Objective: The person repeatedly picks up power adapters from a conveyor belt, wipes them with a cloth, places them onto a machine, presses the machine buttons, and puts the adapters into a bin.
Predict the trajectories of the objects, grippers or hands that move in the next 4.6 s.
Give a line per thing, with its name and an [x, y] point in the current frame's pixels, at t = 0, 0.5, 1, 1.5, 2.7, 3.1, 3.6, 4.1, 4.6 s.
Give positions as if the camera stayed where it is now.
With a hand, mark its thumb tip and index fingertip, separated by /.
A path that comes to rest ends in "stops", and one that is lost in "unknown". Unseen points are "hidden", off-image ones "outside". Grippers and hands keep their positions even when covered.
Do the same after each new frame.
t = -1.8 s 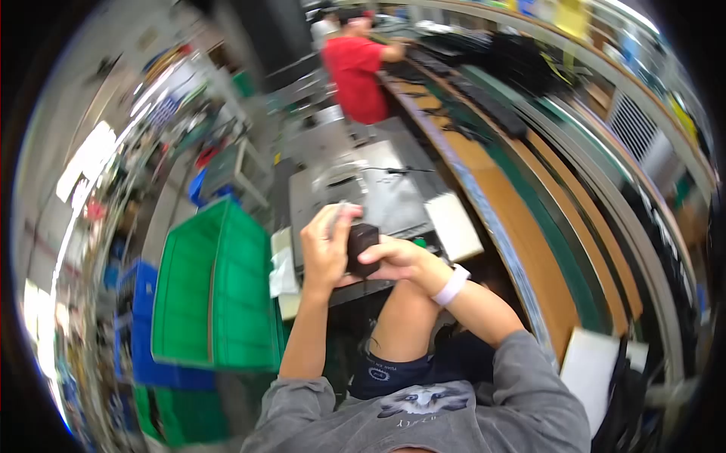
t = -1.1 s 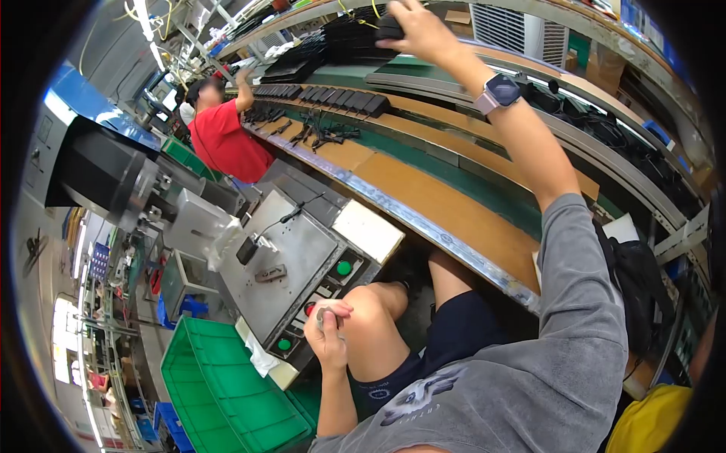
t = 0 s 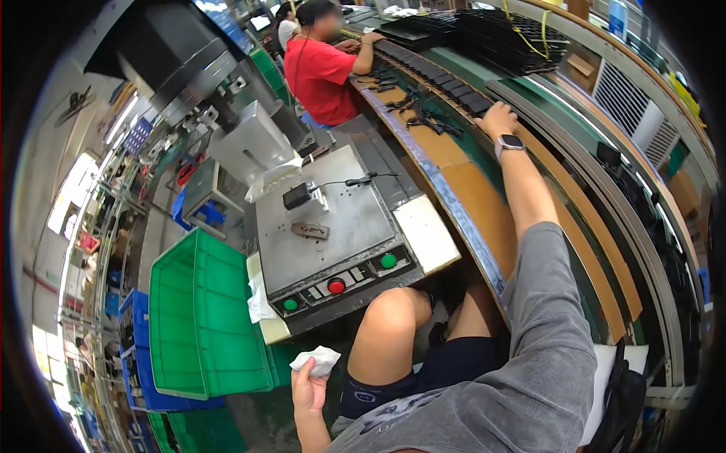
white wiping cloth: [316, 361] [338, 272] [499, 256] [497, 257] [269, 214] [278, 199] [242, 302] [284, 321] [266, 318]
black power adapter: [296, 197] [296, 197] [296, 197] [296, 197] [296, 197] [299, 194] [265, 297] [307, 318] [292, 319]
black power adapter: [485, 111] [616, 152] [494, 265] [490, 274] [517, 200] [405, 150] [300, 192] stops
left hand: [310, 360]/[309, 351] [335, 277]/[337, 260] [475, 259]/[496, 245] [489, 260]/[487, 249] [281, 212]/[265, 207] [290, 204]/[270, 183] [249, 311]/[251, 274] [298, 326]/[299, 309] [290, 326]/[281, 305]
right hand: [477, 120]/[501, 106] [589, 158]/[621, 138] [486, 263]/[479, 256] [482, 268]/[478, 257] [509, 204]/[489, 196] [379, 162]/[378, 161] [293, 206]/[277, 191] [299, 208]/[275, 201] [339, 300]/[320, 249]

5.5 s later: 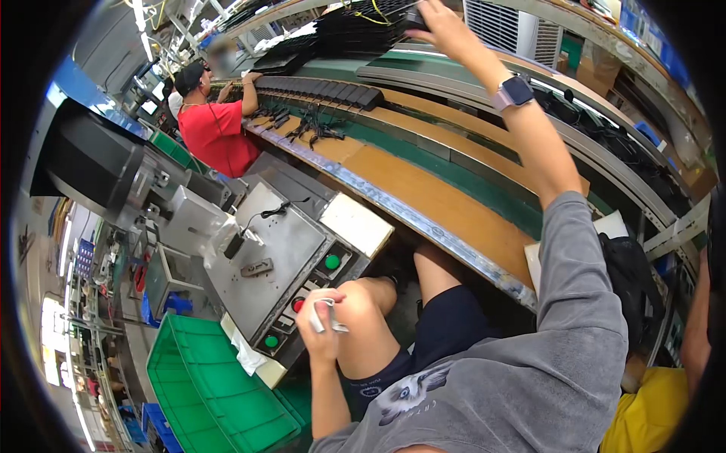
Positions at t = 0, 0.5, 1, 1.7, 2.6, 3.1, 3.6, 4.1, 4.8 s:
white wiping cloth: [326, 317] [340, 317] [342, 311] [338, 274] [388, 300] [336, 291] [329, 254] [371, 230] [356, 251]
black power adapter: [416, 18] [491, 76] hidden hidden hidden hidden hidden hidden hidden
black power adapter: [371, 99] [371, 99] [371, 99] hidden hidden [497, 137] [514, 110] [401, 239] [406, 219]
left hand: [321, 298]/[339, 298] [340, 298]/[345, 302] [343, 294]/[345, 295] [341, 264]/[337, 263] [389, 288]/[383, 285] [326, 280]/[329, 272] [323, 253]/[319, 242] [371, 234]/[367, 223] [349, 246]/[335, 240]
right hand: [408, 31]/[421, 9] [480, 69]/[495, 66] [388, 76]/[393, 73] [307, 101]/[304, 84] [393, 109]/[389, 99] [483, 155]/[503, 133] [486, 129]/[495, 98] [384, 235]/[379, 231] [381, 246]/[386, 216]

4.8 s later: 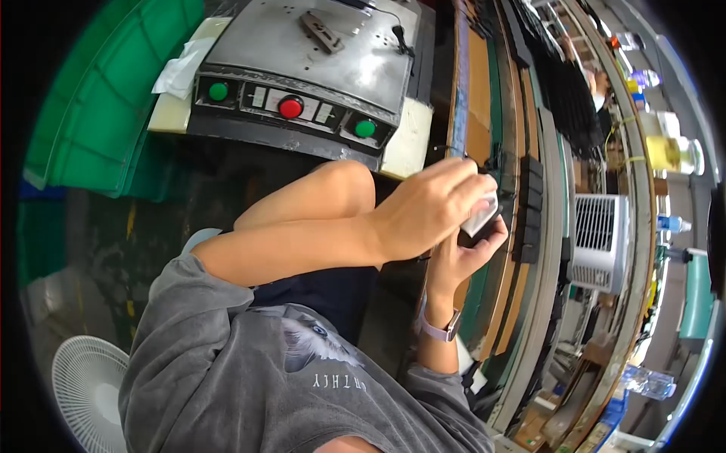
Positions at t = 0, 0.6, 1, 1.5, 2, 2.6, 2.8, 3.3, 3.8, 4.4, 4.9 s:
white wiping cloth: [481, 213] outside outside [181, 111] [202, 94] [394, 26] [493, 36] [376, 165] [414, 175] [529, 204] [504, 244]
black power adapter: [352, 2] outside [305, 4] [211, 126] [229, 106] [398, 71] [516, 108] [570, 238] hidden hidden hidden
black power adapter: [481, 229] [514, 158] [413, 15] outside stops
black power adapter: [526, 254] [526, 254] [526, 254] [526, 254] [526, 254] [526, 254] [526, 254] [526, 254] [528, 253] [544, 275] [477, 257]
left hand: [481, 199]/[491, 183] outside outside [196, 124]/[205, 101] [226, 102]/[218, 86] [430, 19]/[418, 31] [520, 10]/[514, 29] [397, 159]/[394, 170] [430, 171]/[428, 163] [537, 206]/[535, 203] [502, 240]/[515, 228]
right hand: [452, 213]/[484, 210] [528, 162]/[518, 142] [401, 17]/[412, 5] outside [365, 131]/[360, 60] [417, 60]/[389, 42] [565, 120]/[528, 92] [569, 236]/[580, 242] [515, 248]/[540, 257] [543, 277]/[532, 264] [477, 240]/[475, 229]

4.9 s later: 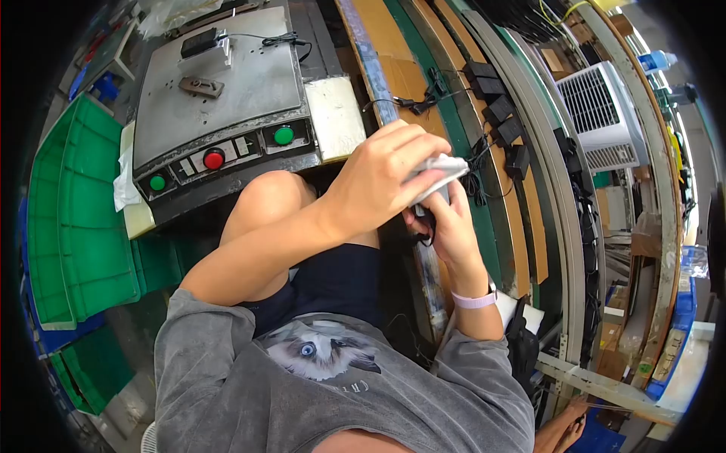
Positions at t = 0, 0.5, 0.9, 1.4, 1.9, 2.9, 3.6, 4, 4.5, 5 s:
white wiping cloth: [439, 176] [406, 134] [151, 77] [119, 125] [139, 236] [227, 58] [187, 228] [202, 230] [290, 94] [425, 171]
black power adapter: [198, 43] [198, 43] [198, 43] [140, 98] [153, 223] [276, 62] [562, 127] hidden hidden hidden
black power adapter: [429, 202] [421, 186] [417, 129] [239, 28] [167, 56] hidden [203, 41] stops
black power adapter: [517, 161] [517, 161] [517, 161] [517, 161] [517, 161] [517, 161] [517, 161] [525, 158] [519, 178] [412, 201]
left hand: [435, 172]/[442, 151] [390, 139]/[399, 107] [170, 66]/[159, 67] [119, 115]/[128, 82] [149, 231]/[150, 211] [222, 2]/[251, 9] [171, 211]/[190, 205] [199, 227]/[201, 205] [278, 95]/[269, 94] [414, 172]/[420, 161]
right hand: [418, 184]/[417, 172] [427, 185]/[434, 154] [453, 135]/[437, 118] [252, 37]/[260, 5] [197, 63]/[177, 43] [289, 44]/[254, 49] [560, 126]/[577, 125] [503, 164]/[529, 150] [509, 175]/[495, 144] [402, 188]/[394, 160]

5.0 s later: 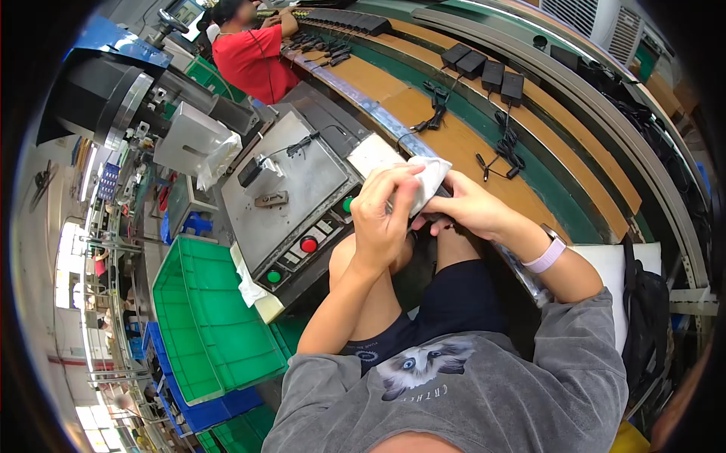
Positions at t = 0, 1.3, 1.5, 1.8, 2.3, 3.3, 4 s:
white wiping cloth: [424, 181] [230, 180] [219, 204] [240, 304] [273, 285] [281, 252] [325, 286]
black power adapter: [250, 172] [251, 169] [238, 183] [251, 300] [290, 283] outside [559, 52]
black power adapter: [434, 208] [348, 114] [292, 135] [243, 178] [249, 174] stops
left hand: [417, 188]/[414, 177] [244, 183]/[224, 168] [223, 200]/[220, 188] [240, 309]/[242, 288] [281, 282]/[274, 276] [265, 235]/[288, 242] [316, 272]/[329, 278]
right hand: [420, 203]/[413, 184] [343, 129]/[336, 98] [285, 144]/[275, 124] [247, 182]/[230, 178] [347, 215]/[297, 188] outside [557, 53]/[568, 48]

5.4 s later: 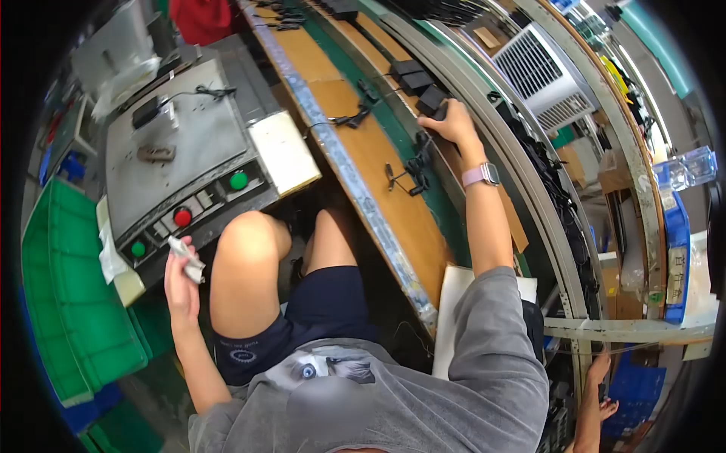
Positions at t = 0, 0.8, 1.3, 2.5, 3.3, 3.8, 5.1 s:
white wiping cloth: [187, 260] [344, 129] [350, 167] [127, 120] [99, 286] [124, 275] [102, 249]
black power adapter: [145, 112] [145, 112] hidden [146, 112] [110, 275] [140, 274] [211, 169]
black power adapter: [432, 104] [341, 193] [349, 199] [316, 119] [139, 120] [146, 115] [146, 115]
left hand: [180, 254]/[184, 237] [346, 130]/[311, 133] [348, 172]/[343, 160] [143, 124]/[120, 105] [106, 291]/[103, 264] [131, 277]/[134, 260] [107, 250]/[97, 245]
right hand: [420, 123]/[446, 103] [347, 189]/[332, 197] [342, 190]/[331, 183] [309, 133]/[309, 102] [137, 126]/[124, 118] [163, 133]/[138, 114] [219, 197]/[209, 157]

